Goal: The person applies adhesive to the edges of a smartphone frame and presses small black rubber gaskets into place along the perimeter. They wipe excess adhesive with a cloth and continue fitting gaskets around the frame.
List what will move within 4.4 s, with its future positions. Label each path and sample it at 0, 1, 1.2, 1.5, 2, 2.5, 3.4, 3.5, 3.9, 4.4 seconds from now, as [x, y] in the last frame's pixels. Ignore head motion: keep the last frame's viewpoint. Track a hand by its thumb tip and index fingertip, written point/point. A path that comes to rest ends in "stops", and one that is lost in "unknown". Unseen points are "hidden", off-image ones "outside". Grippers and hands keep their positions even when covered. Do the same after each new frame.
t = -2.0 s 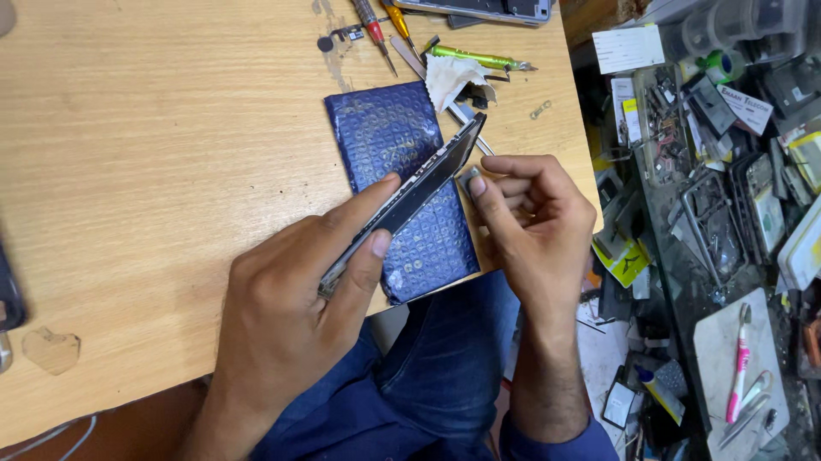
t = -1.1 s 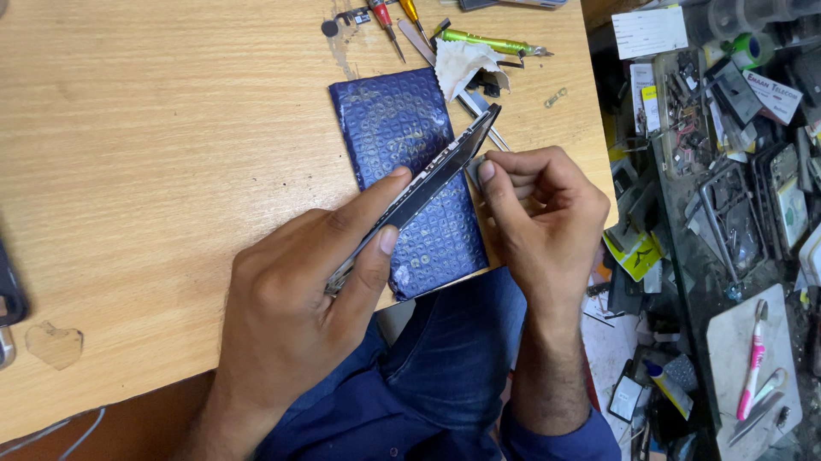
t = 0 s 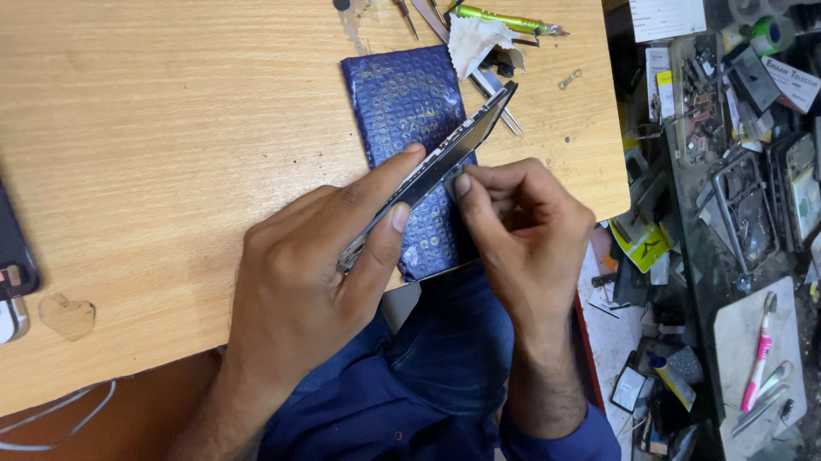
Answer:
smartphone frame: [432, 173] [427, 171] [427, 174] [431, 174] [411, 177] [389, 199] [396, 182] [392, 180] [394, 167] [395, 176]
small razor blade: [454, 179] hidden hidden hidden [549, 128] [551, 126] stops
white cloth: [477, 42] [477, 42] [477, 42] [477, 42] [477, 42] [474, 50] [513, 179] [478, 162] [443, 190] [402, 232]
left hand: [406, 217]/[410, 146] [401, 215]/[404, 148] [400, 217]/[402, 151] [399, 212]/[403, 149] [381, 205]/[374, 151] [360, 213]/[348, 166] [361, 198]/[355, 150] [361, 192]/[354, 144] [367, 182]/[359, 135] [365, 184]/[360, 139]
right hand: [462, 182]/[466, 175] [400, 252]/[407, 245] [384, 267]/[393, 267] [386, 276]/[393, 270] [568, 127]/[584, 117] [502, 73]/[516, 49] [516, 197]/[523, 178] [497, 191]/[495, 165] [461, 218]/[442, 193] [442, 242]/[415, 219]

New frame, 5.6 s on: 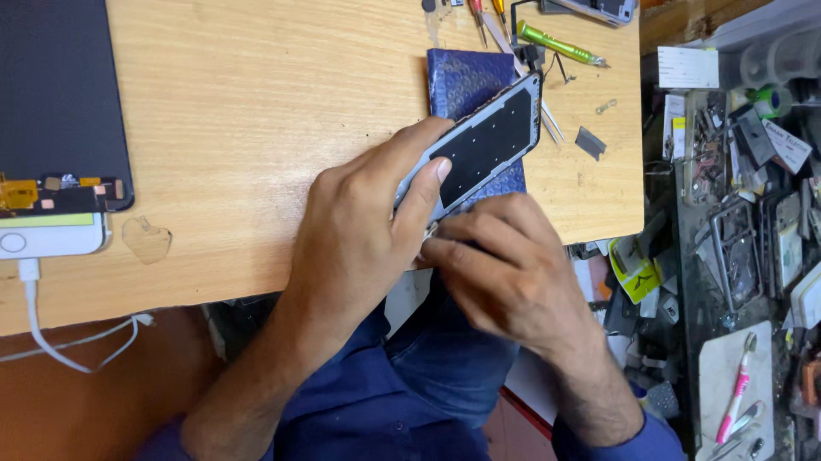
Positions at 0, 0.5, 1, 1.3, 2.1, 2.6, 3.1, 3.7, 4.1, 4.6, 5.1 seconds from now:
white cloth: [428, 236] [542, 166] [530, 154] [536, 147] [540, 141] [543, 144] [537, 140] [538, 137] [535, 161] [580, 168] [540, 152]
right hand: [451, 260]/[435, 235] [551, 184]/[553, 174] [533, 177]/[533, 163] [537, 172]/[540, 155] [544, 158]/[544, 151] [543, 160]/[546, 154] [542, 157]/[543, 150] [537, 162]/[541, 150] [549, 176]/[554, 163] [580, 170]/[605, 170] [540, 176]/[541, 156]

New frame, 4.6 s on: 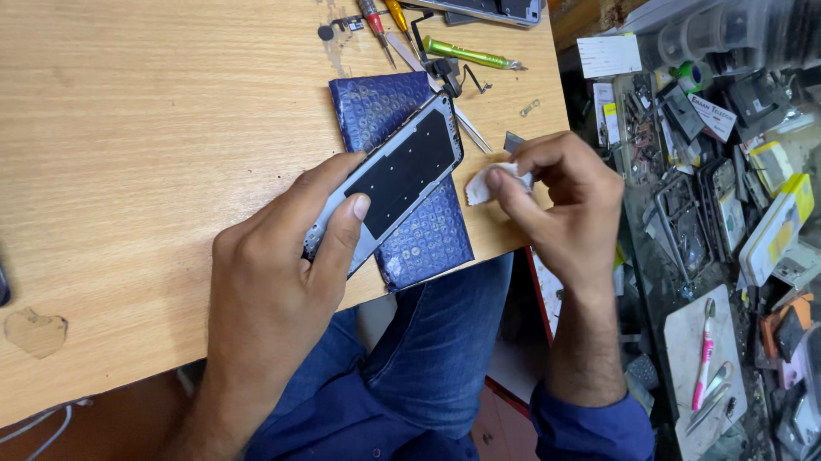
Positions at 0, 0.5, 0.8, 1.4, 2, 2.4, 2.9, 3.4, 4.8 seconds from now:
white cloth: [491, 183] [449, 176] [446, 173] [448, 173] [453, 179] [444, 184] [407, 218] [373, 251] [405, 217]
right hand: [502, 178]/[524, 176] [463, 191]/[458, 173] [462, 187]/[450, 168] [457, 189]/[441, 173] [472, 196]/[463, 179] [463, 200]/[452, 184] [431, 225]/[415, 203] [393, 254]/[382, 231] [421, 230]/[407, 212]

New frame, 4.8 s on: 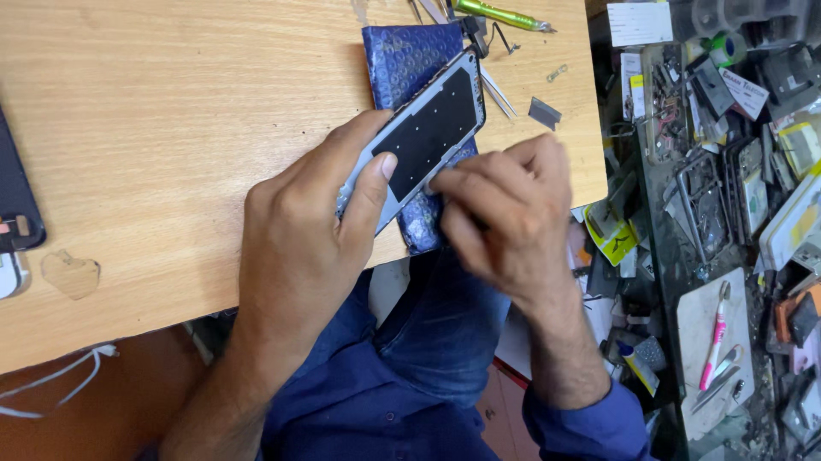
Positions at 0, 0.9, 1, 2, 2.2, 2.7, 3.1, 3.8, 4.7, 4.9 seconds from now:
smartphone frame: [414, 141] [418, 151] [413, 156] [498, 158] [457, 162] [382, 194] [349, 188] [323, 183] [386, 127] [381, 126]
white cloth: [431, 187] [364, 255] [438, 242] hidden hidden hidden [536, 7] [542, 4] stops
needle-tip squeeze bottle: hidden hidden hidden outside outside outside outside outside [465, 205] [443, 197]
blue bubble-wrap pad: [425, 137] [425, 137] [425, 137] [425, 137] [382, 159] [391, 154] stops
left hand: [388, 159]/[380, 111] [389, 162]/[380, 120] [383, 168]/[375, 129] [417, 217]/[406, 180] [370, 238]/[355, 202] [348, 215]/[329, 115] [322, 184]/[292, 141] [294, 173]/[268, 135] [361, 128]/[335, 114] [360, 129]/[330, 112]
right hand: [447, 201]/[434, 181] [395, 270]/[389, 259] [465, 266]/[466, 254] [554, 175]/[543, 184] [518, 165]/[509, 176] [447, 150]/[445, 144] [553, 11]/outside outside [472, 213]/[471, 180] [450, 194]/[442, 167]

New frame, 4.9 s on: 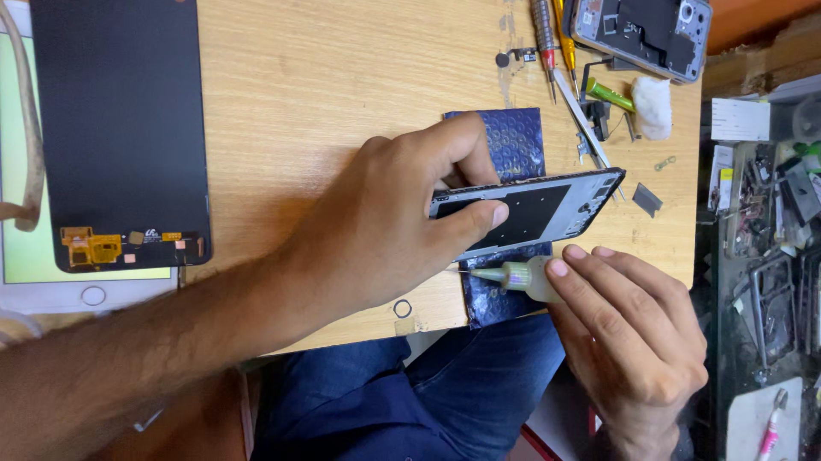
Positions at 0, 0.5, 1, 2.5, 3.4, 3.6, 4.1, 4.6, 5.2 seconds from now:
smartphone frame: [523, 215] [520, 218] [524, 218] [521, 215] [514, 232] [521, 236] [515, 220] [534, 216] [550, 205]
small razor blade: [647, 200] [647, 200] [647, 200] [647, 200] hidden hidden [658, 222] [601, 235] [584, 214]
needle-tip squeeze bottle: [540, 278] [530, 276] [565, 273] [701, 264] outside outside stops
left hand: [501, 212]/[475, 190] [498, 214]/[474, 192] [499, 215]/[476, 192] [503, 212]/[475, 208] [496, 236]/[471, 202] [507, 241]/[483, 206] [502, 228]/[478, 193] [515, 231]/[495, 195] [520, 234]/[502, 199]
right hand: [551, 278]/[559, 258] [544, 277]/[546, 253] [576, 282]/[580, 254] [691, 273]/[726, 246] outside outside [656, 237]/[670, 220] [608, 248]/[620, 229] [592, 219]/[601, 210]

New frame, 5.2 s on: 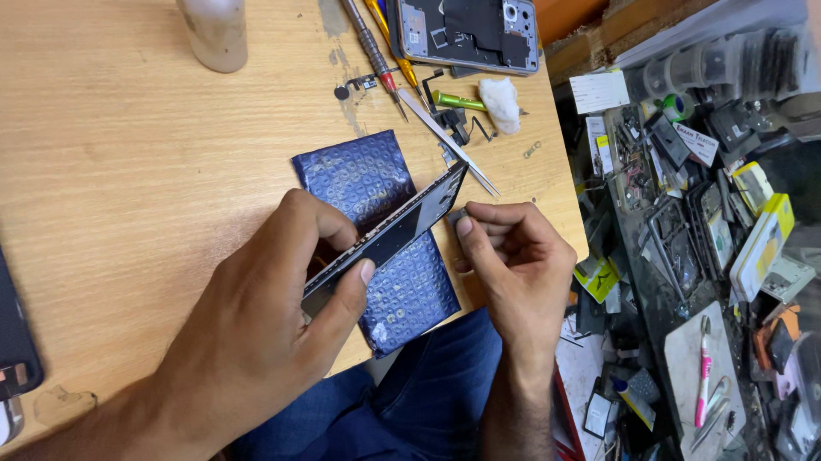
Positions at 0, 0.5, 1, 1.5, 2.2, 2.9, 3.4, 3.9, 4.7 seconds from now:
small razor blade: [458, 219] [447, 222] [442, 219] [437, 224] [426, 229] [410, 243] [398, 256] [389, 259] [386, 263]
left hand: [368, 274]/[338, 245] [369, 274]/[341, 249] [369, 281]/[340, 253] [368, 280]/[337, 254] [365, 281]/[333, 252] [360, 279]/[326, 252] [358, 280]/[320, 253] [355, 278]/[319, 251] [351, 273]/[318, 253]
right hand: [465, 223]/[471, 212] [458, 222]/[462, 213] [451, 224]/[453, 216] [443, 225]/[445, 223] [434, 230]/[437, 227] [422, 242]/[425, 236] [410, 253]/[413, 248] [403, 258]/[405, 251] [392, 268]/[395, 261]

